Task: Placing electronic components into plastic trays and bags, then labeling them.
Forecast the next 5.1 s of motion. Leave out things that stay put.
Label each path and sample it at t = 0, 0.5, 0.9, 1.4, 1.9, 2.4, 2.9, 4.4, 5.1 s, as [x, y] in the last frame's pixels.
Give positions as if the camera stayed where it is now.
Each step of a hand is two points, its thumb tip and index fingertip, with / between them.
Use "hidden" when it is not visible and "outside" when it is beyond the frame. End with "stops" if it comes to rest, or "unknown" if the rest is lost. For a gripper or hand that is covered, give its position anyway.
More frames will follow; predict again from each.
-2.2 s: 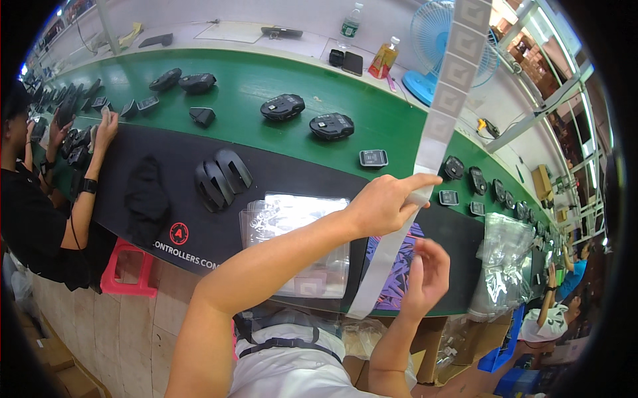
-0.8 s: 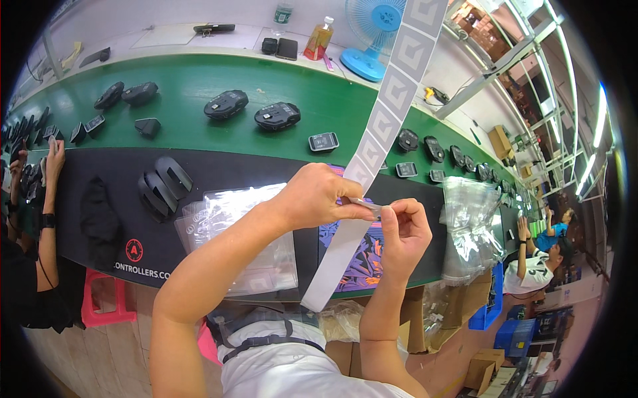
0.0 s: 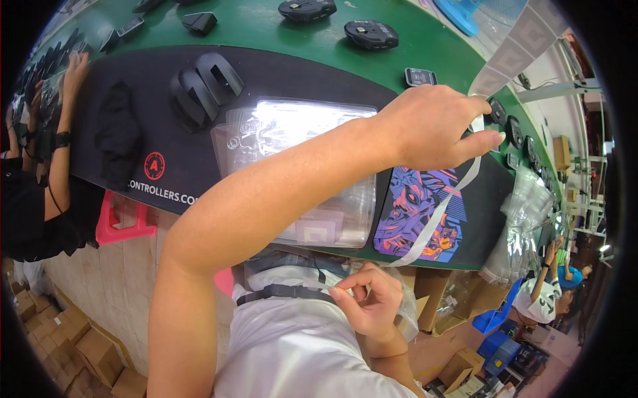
long white strip of square labels: [485, 86] [489, 84] [482, 81] [483, 82] [485, 80] [478, 77] [477, 77] [481, 72] hidden
white square label: [329, 282] [323, 278] [319, 277] [310, 264] [312, 257] [310, 262] [311, 263] [311, 260] hidden
left hand: [495, 142]/[479, 113] [497, 143]/[483, 112] [495, 138]/[479, 110] [495, 137]/[479, 109] [489, 144]/[479, 110] [476, 144]/[473, 105] [475, 146]/[472, 104] [471, 142]/[472, 102] [472, 274]/[513, 243]
right hand: [330, 287]/[341, 284] [327, 278]/[337, 275] [325, 277]/[336, 275] [324, 267]/[334, 265] [328, 251]/[349, 253] [324, 273]/[342, 249] [313, 313]/[307, 288] [325, 258]/[360, 213] [327, 231]/[336, 209]

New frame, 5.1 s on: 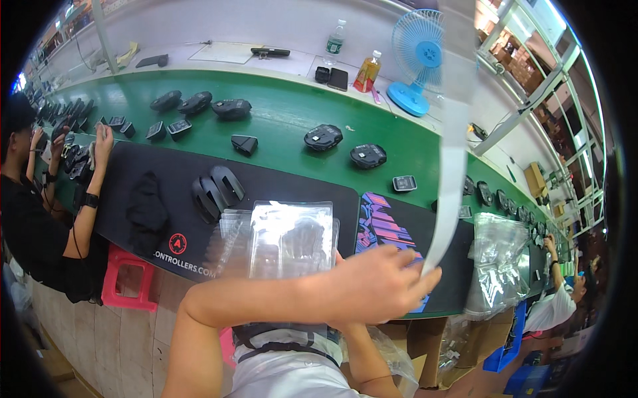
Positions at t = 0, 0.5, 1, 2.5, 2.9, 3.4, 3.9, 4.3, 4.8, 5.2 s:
long white strip of square labels: [453, 164] [354, 158] stops
white square label: hidden hidden [278, 302] [265, 323] [281, 317] [287, 320] [243, 326] [337, 330] hidden hidden
stack of clear plastic clamshell trays: [289, 267] [285, 286] [268, 289] [263, 297] [271, 298] [276, 297] [205, 284] [354, 286] [423, 292] [437, 271]
left hand: [413, 298]/[438, 267] outside [219, 281]/[239, 281] [227, 293]/[225, 291] [238, 305]/[231, 302] [246, 290]/[260, 288] [192, 305]/[194, 287] [301, 318]/[303, 304] [369, 342]/[377, 318] [330, 287]/[334, 278]
right hand: [309, 296]/[314, 279] [313, 284]/[322, 285] [295, 295]/[306, 293] [293, 316]/[283, 318] [297, 319]/[301, 286] [299, 315]/[295, 310] [293, 319]/[292, 266] [346, 306]/[345, 281] [440, 270]/[435, 272] [448, 245]/[452, 253]

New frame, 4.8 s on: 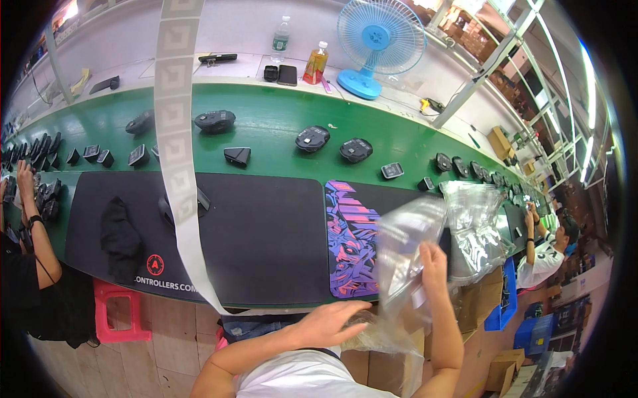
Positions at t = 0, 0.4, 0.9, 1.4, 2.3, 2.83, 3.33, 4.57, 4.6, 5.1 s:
long white strip of square labels: [176, 159] [176, 159] [176, 159] [176, 159] [176, 159] [176, 159] [85, 137] [266, 201] [266, 192] [324, 244]
stack of clear plastic clamshell trays: [409, 269] [419, 246] [443, 236] [434, 229] stops
left hand: [365, 327]/[368, 302] [314, 280]/[316, 270] [316, 284]/[320, 275] [315, 285]/[318, 278] [219, 323]/[223, 321] [86, 283]/[57, 274] [148, 258]/[142, 250] [258, 264]/[261, 272] [260, 261]/[263, 270] [329, 268]/[332, 267]
right hand: [421, 244]/[417, 247] [425, 219]/[431, 226] [435, 208]/[446, 209] [407, 249]/[428, 228] [356, 267]/[371, 241] [347, 265]/[357, 244] [346, 264]/[356, 244] [339, 256]/[346, 243] [339, 255]/[345, 242] [380, 345]/[379, 343]

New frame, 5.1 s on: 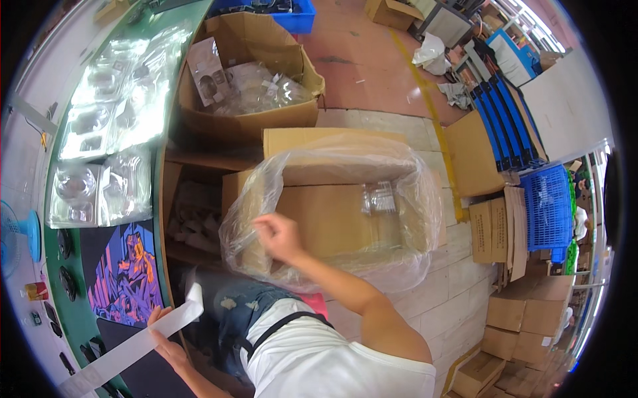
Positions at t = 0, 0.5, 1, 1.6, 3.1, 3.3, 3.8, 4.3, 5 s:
long white strip of square labels: [125, 355] [116, 345] [111, 349] [103, 347] [61, 334] [51, 311] [54, 265] [54, 265] [134, 395]
stack of clear plastic clamshell trays: [380, 214] [380, 214] [384, 214] [379, 212] hidden hidden [120, 339] [137, 341] [139, 321]
left hand: [147, 331]/[156, 308] [144, 310]/[155, 294] [137, 314]/[152, 301] [138, 304]/[150, 292] [158, 277]/[140, 269] [154, 266]/[128, 261] [189, 360]/[176, 347] [154, 354]/[137, 362] [151, 344]/[135, 344]
right hand: [259, 223]/[257, 221] [356, 246]/[367, 231] [382, 232]/[400, 221] [371, 226]/[376, 226] outside outside/[133, 395] [158, 337]/[137, 337] outside outside/[171, 395]

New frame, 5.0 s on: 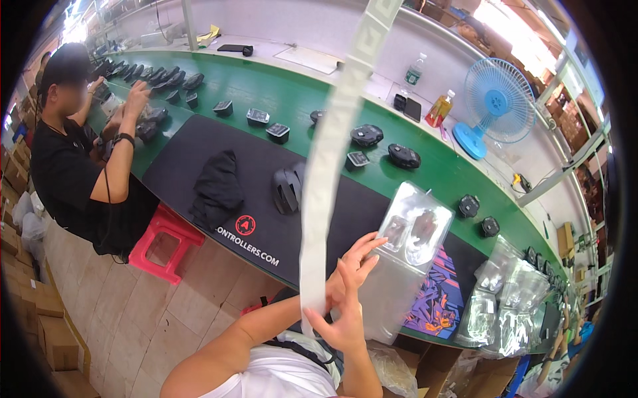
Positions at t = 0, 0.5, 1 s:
long white strip of square labels: [327, 159] [508, 213] [485, 180]
stack of clear plastic clamshell trays: [399, 263] [387, 262] [380, 268]
left hand: [375, 257]/[384, 238] [367, 257]/[373, 230] [442, 263]/[455, 236]
right hand: [307, 307]/[343, 263] [414, 332]/[419, 323] [401, 298]/[399, 292]

